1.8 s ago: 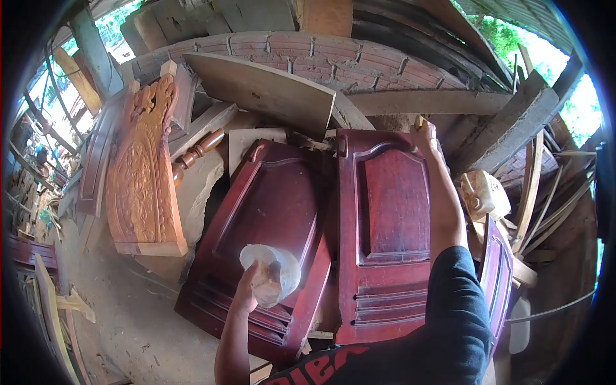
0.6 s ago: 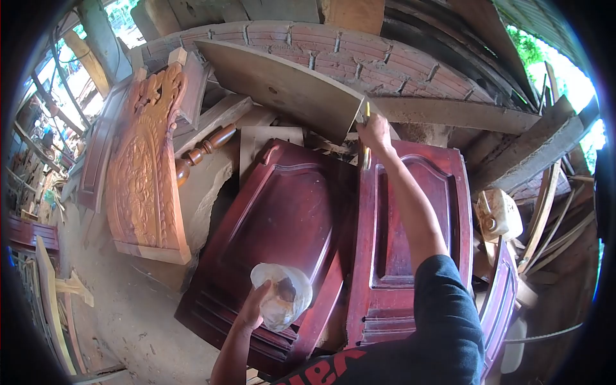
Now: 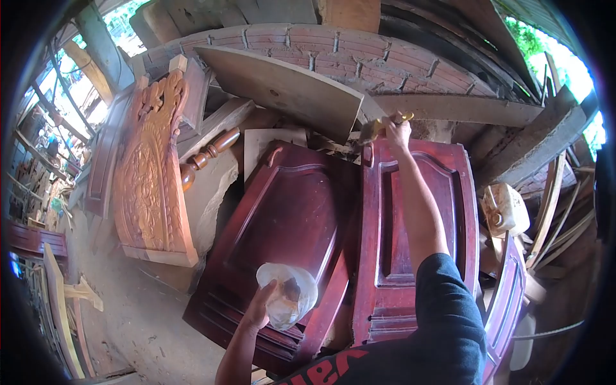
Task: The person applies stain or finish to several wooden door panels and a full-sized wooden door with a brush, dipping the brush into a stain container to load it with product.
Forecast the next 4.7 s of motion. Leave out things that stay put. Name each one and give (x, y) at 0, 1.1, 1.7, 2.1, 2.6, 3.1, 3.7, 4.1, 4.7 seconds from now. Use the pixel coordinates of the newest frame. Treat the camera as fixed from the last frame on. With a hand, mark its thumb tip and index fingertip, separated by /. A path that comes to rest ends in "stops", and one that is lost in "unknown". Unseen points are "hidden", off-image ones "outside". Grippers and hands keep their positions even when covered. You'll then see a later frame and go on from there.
yellow-handled paintbrush: (383, 126) (483, 146) (462, 161) (469, 192) (494, 251) (473, 267) (491, 240) (438, 160) (384, 154)
right hand: (386, 119)/(388, 121) (477, 141)/(479, 141) (462, 152)/(462, 152) (464, 187)/(465, 188) (487, 261)/(486, 257) (469, 264)/(472, 262) (486, 231)/(490, 233) (435, 163)/(438, 159) (384, 149)/(385, 149)

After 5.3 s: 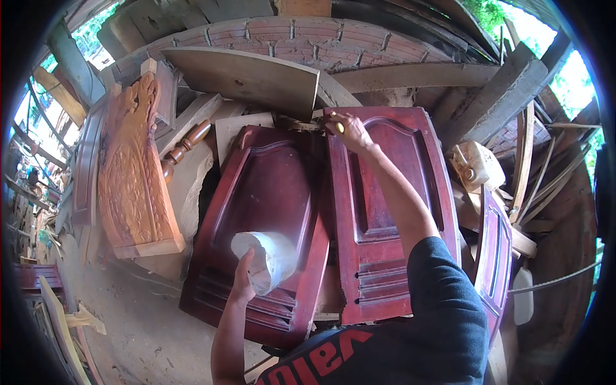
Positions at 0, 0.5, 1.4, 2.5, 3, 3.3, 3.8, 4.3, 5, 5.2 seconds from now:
yellow-handled paintbrush: (332, 125) (365, 131) (442, 131) (472, 259) (361, 292) (477, 285) (408, 322) (373, 340) (370, 168) (373, 211)
right hand: (329, 123)/(335, 122) (356, 131)/(355, 129) (439, 119)/(439, 124) (478, 247)/(478, 247) (364, 299)/(369, 294) (470, 280)/(470, 279) (400, 327)/(405, 318) (372, 342)/(374, 338) (363, 174)/(369, 172) (366, 201)/(371, 201)

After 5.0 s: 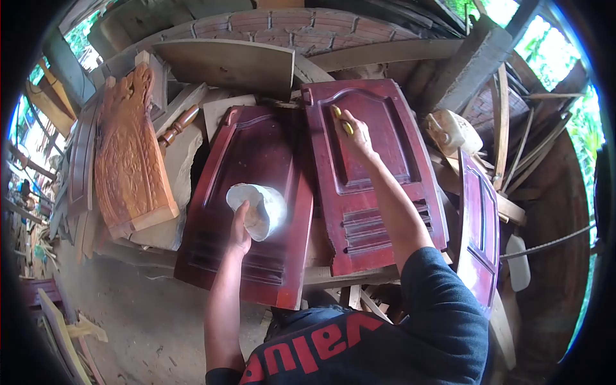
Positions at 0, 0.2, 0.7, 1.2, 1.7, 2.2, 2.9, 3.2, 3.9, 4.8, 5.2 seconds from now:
white plastic stain container: (258, 210) (256, 211) (257, 208) (260, 212) (261, 215) (260, 214) (260, 210) (250, 249) (231, 261) stops
yellow-handled paintbrush: (342, 120) (348, 158) (336, 91) (403, 110) (392, 142) (453, 149) (430, 250) (390, 225) (406, 237) (328, 234) (437, 196)
left hand: (243, 203)/(250, 198) (241, 203)/(251, 199) (242, 199)/(254, 196) (246, 201)/(255, 199) (248, 206)/(253, 203) (246, 206)/(253, 201) (247, 205)/(255, 198) (233, 238)/(244, 229) (212, 257)/(224, 245) (209, 253)/(223, 242) (208, 254)/(220, 242)
right hand: (336, 126)/(342, 125) (342, 149)/(346, 149) (336, 81)/(338, 83) (402, 101)/(404, 103) (392, 139)/(392, 137) (448, 153)/(451, 152) (425, 251)/(425, 246) (390, 227)/(389, 226) (403, 238)/(406, 229) (338, 231)/(341, 222) (433, 188)/(432, 185)

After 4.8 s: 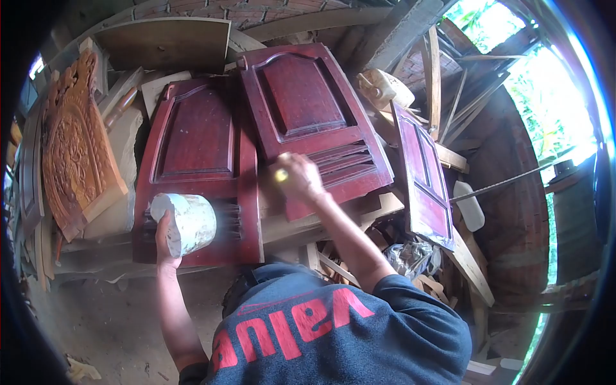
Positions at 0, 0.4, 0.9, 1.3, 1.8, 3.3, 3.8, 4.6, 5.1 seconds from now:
white plastic stain container: (184, 223) (183, 224) (183, 223) (183, 222) (158, 265) (148, 301) (156, 307) (150, 300) (117, 290)
yellow-handled paintbrush: (277, 175) (375, 135) (302, 153) (357, 124) (242, 180) (200, 159) (151, 157) (146, 168) (239, 127)
left hand: (164, 217)/(176, 206) (162, 217)/(173, 206) (162, 215)/(173, 204) (162, 217)/(172, 206) (134, 267)/(145, 252) (134, 303)/(143, 293) (142, 311)/(150, 300) (135, 301)/(147, 293) (101, 289)/(112, 277)
right hand: (286, 170)/(287, 161) (370, 128)/(369, 126) (302, 149)/(304, 149) (348, 123)/(353, 124) (234, 183)/(234, 180) (192, 165)/(197, 165) (144, 144)/(149, 144) (141, 166)/(146, 167) (232, 104)/(240, 115)

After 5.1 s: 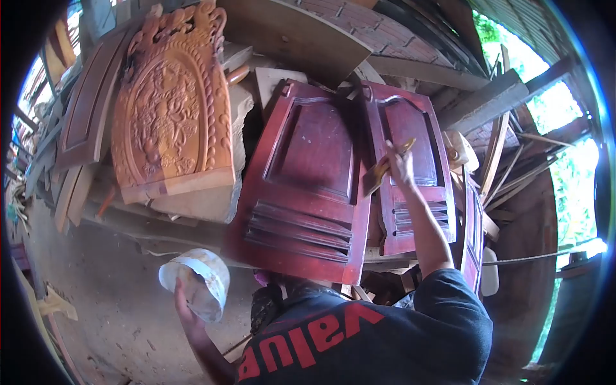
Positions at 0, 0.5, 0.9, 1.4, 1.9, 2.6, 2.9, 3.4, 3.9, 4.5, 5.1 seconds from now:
white plastic stain container: (196, 283) (258, 255) (258, 253) (257, 253) (254, 255) (252, 257) (253, 257) (254, 261) (233, 279) (220, 294) (219, 290)
yellow-handled paintbrush: (383, 167) (367, 93) (303, 99) (367, 127) (396, 191) (385, 199) (332, 178) (394, 186) (264, 189) (284, 200) (315, 208)
left hand: (176, 280)/(191, 267) (239, 244)/(247, 238) (238, 241)/(245, 236) (239, 244)/(251, 237) (238, 245)/(250, 237) (233, 245)/(247, 237) (235, 244)/(248, 236) (233, 250)/(247, 241) (212, 270)/(227, 258) (196, 288)/(211, 274) (194, 285)/(208, 272)
right hand: (384, 145)/(385, 157) (361, 96)/(364, 97) (304, 104)/(303, 98) (358, 125)/(363, 126) (378, 190)/(385, 192) (381, 195)/(383, 196) (332, 171)/(330, 174) (369, 181)/(373, 182) (257, 183)/(269, 200) (282, 171)/(287, 197) (310, 205)/(321, 217)

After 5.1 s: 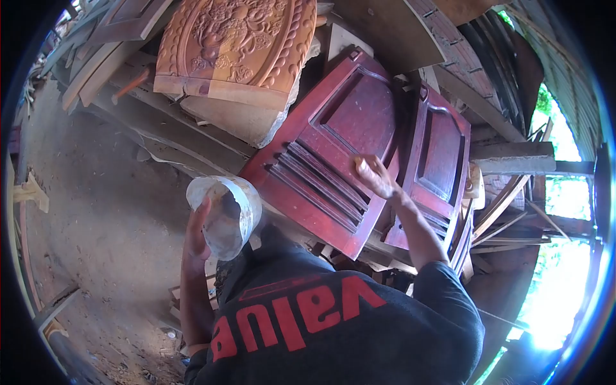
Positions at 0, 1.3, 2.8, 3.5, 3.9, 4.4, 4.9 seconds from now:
white plastic stain container: (225, 214) (218, 225) (214, 222) (214, 222) (206, 222) (222, 215) (219, 210)
yellow-handled paintbrush: (362, 166) (331, 201) (327, 227) (309, 231) (326, 214) (399, 256) (275, 165)
left hand: (201, 198)/(219, 190) (196, 212)/(210, 200) (198, 208)/(208, 194) (199, 209)/(210, 197) (189, 208)/(203, 198) (206, 198)/(221, 190) (200, 192)/(217, 188)
right hand: (363, 159)/(360, 177) (345, 216)/(336, 209) (326, 242)/(327, 230) (307, 270)/(304, 242) (316, 208)/(316, 217) (413, 240)/(404, 248) (318, 123)/(303, 145)

